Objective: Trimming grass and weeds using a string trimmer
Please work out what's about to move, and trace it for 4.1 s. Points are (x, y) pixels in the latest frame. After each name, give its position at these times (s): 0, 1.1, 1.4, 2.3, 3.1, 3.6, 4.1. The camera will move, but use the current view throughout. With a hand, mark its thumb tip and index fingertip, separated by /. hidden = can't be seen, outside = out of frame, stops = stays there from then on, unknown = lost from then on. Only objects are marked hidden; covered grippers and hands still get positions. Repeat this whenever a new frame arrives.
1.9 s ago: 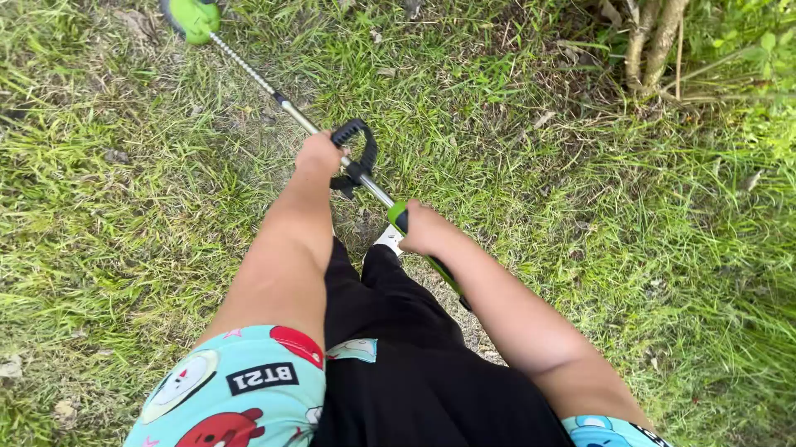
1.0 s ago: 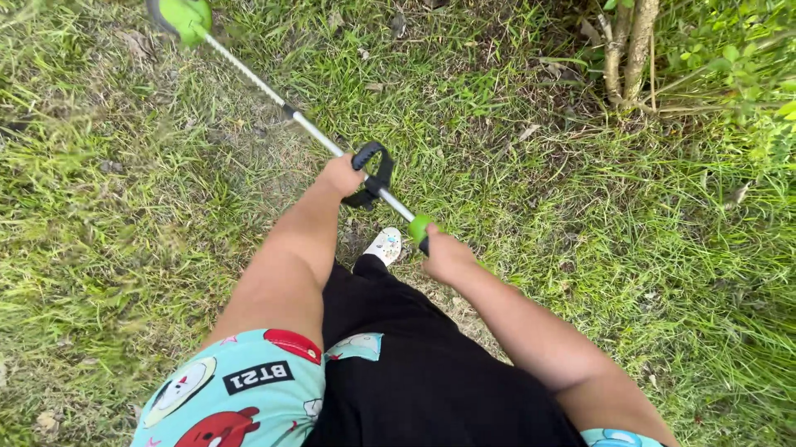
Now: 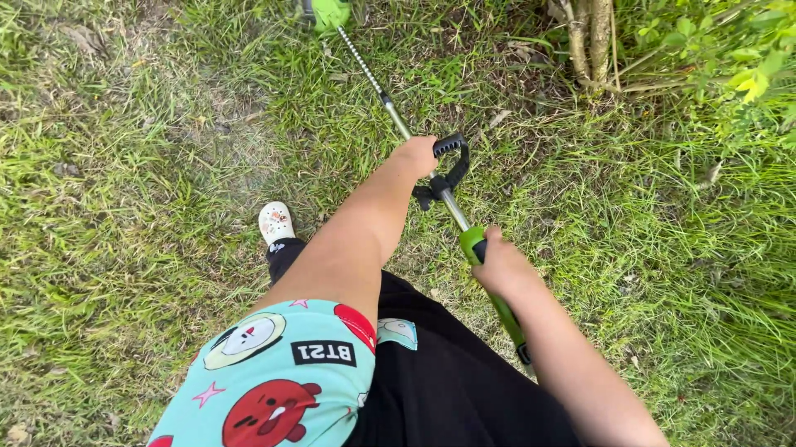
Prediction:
green and black string trimmer: (439, 185) (385, 144) (348, 92) outside outside outside outside
left hand: (437, 162)/(434, 152) (390, 119)/(386, 116) (355, 70)/(356, 67) outside outside outside outside
right hand: (477, 272)/(487, 243) (427, 215)/(435, 188) (382, 159)/(396, 135) (333, 9)/outside outside outside outside

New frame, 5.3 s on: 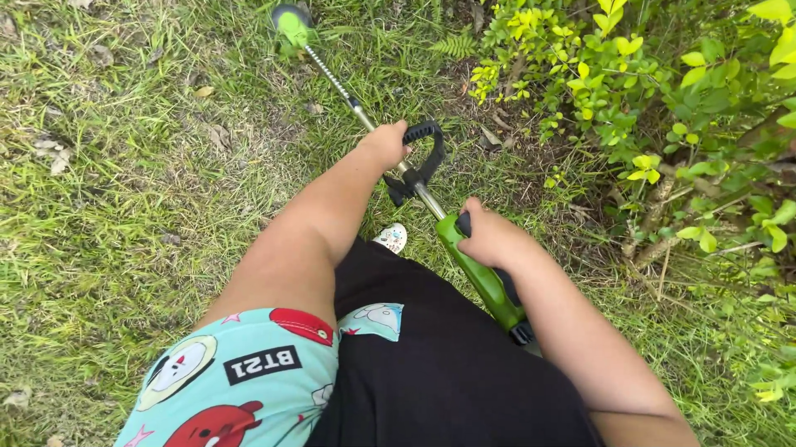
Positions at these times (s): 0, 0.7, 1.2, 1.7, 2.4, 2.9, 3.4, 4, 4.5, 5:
green and black string trimmer: (412, 179) (447, 156) (371, 88) (411, 94) (410, 110) (358, 114) (371, 70) outside outside outside
left hand: (412, 159)/(405, 147) (454, 130)/(449, 117) (378, 66)/(379, 54) (423, 82)/(423, 72) (421, 91)/(417, 76) (359, 88)/(352, 85) (382, 53)/(375, 47) outside outside outside
right hand: (463, 246)/(466, 219) (481, 225)/(494, 204) (401, 152)/(416, 130) (428, 161)/(451, 144) (445, 175)/(461, 154) (411, 168)/(415, 142) (407, 125)/(423, 103) (387, 53)/(419, 47) (323, 3)/outside outside

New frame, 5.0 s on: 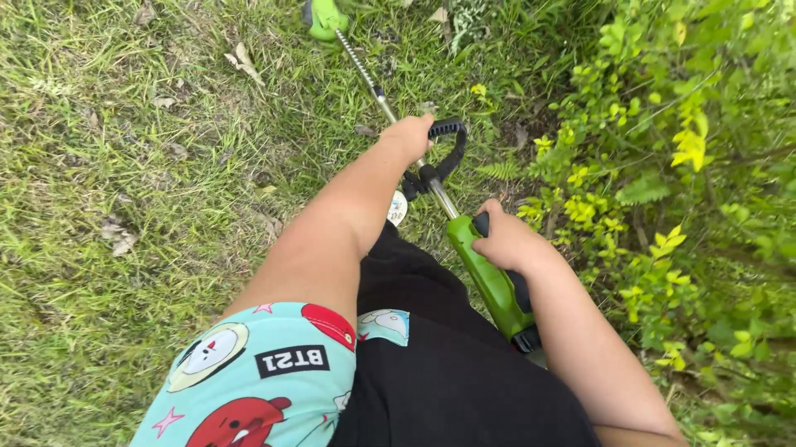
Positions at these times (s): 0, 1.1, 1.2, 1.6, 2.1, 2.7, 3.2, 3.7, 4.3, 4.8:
green and black string trimmer: (428, 175) (360, 78) (349, 79) (379, 132) (442, 172) (362, 157) (311, 116) (405, 153) (438, 197) (421, 211)
left hand: (431, 140)/(429, 133) (367, 54)/(364, 52) (353, 56)/(352, 52) (384, 104)/(381, 100) (450, 146)/(447, 140) (363, 128)/(356, 118) (320, 91)/(313, 79) (420, 126)/(419, 116) (452, 170)/(449, 161) (427, 179)/(421, 168)
right hand: (478, 244)/(483, 217) (404, 148)/(413, 127) (393, 148)/(404, 125) (429, 201)/(438, 176) (487, 250)/(497, 222) (415, 218)/(421, 187) (354, 177)/(368, 148) (432, 229)/(456, 206) (482, 278)/(492, 253) (481, 283)/(483, 255)

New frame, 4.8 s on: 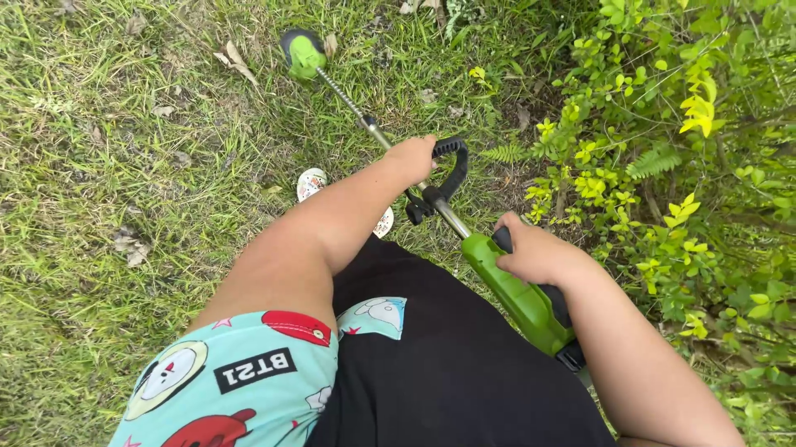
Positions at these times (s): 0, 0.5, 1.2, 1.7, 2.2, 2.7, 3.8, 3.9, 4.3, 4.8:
green and black string trimmer: (433, 196) (460, 143) (367, 22) outside outside outside outside outside outside outside
left hand: (436, 164)/(429, 153) (471, 118)/(466, 108) (377, 1)/outside outside outside outside outside outside outside outside
right hand: (500, 263)/(499, 235) (507, 218)/(516, 194) (418, 79)/(432, 66) outside outside outside outside outside outside outside

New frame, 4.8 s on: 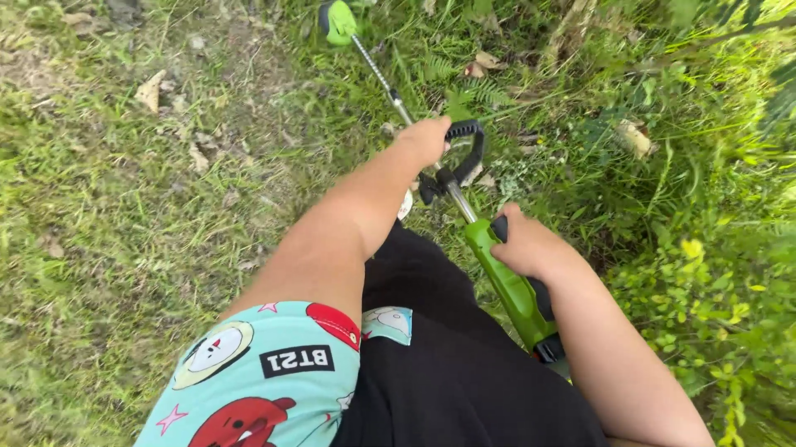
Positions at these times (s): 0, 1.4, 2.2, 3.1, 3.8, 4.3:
green and black string trimmer: (445, 178) (327, 64) (361, 57) outside outside outside
left hand: (449, 146)/(444, 139) (338, 42)/(329, 34) (380, 32)/(387, 27) outside outside outside
right hand: (490, 250)/(500, 223) (368, 126)/(385, 101) (371, 131)/(403, 116) outside outside outside

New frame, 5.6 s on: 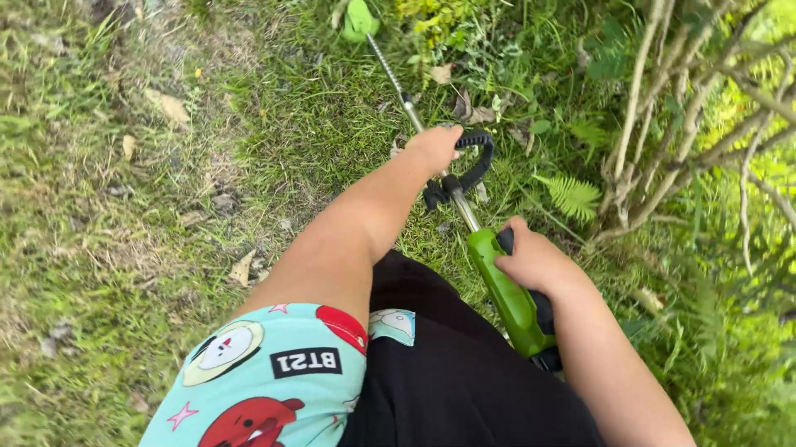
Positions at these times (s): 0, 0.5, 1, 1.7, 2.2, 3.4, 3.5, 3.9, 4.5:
green and black string trimmer: (451, 185) (417, 146) (423, 125) (343, 89) (350, 64) (296, 72) (285, 82) (249, 87) (268, 38)
left hand: (456, 157)/(455, 145) (423, 119)/(417, 108) (437, 102)/(438, 91) (354, 63)/(358, 55) (369, 48)/(373, 34) (309, 50)/(304, 39) (298, 57)/(294, 47) (265, 68)/(260, 61) (283, 7)/outside
right hand: (493, 261)/(506, 235) (474, 215)/(479, 187) (450, 204)/(473, 181) (381, 162)/(397, 139) (373, 132)/(396, 109) (328, 134)/(351, 110) (317, 138)/(338, 114) (286, 137)/(302, 111) (311, 86)/(326, 64)

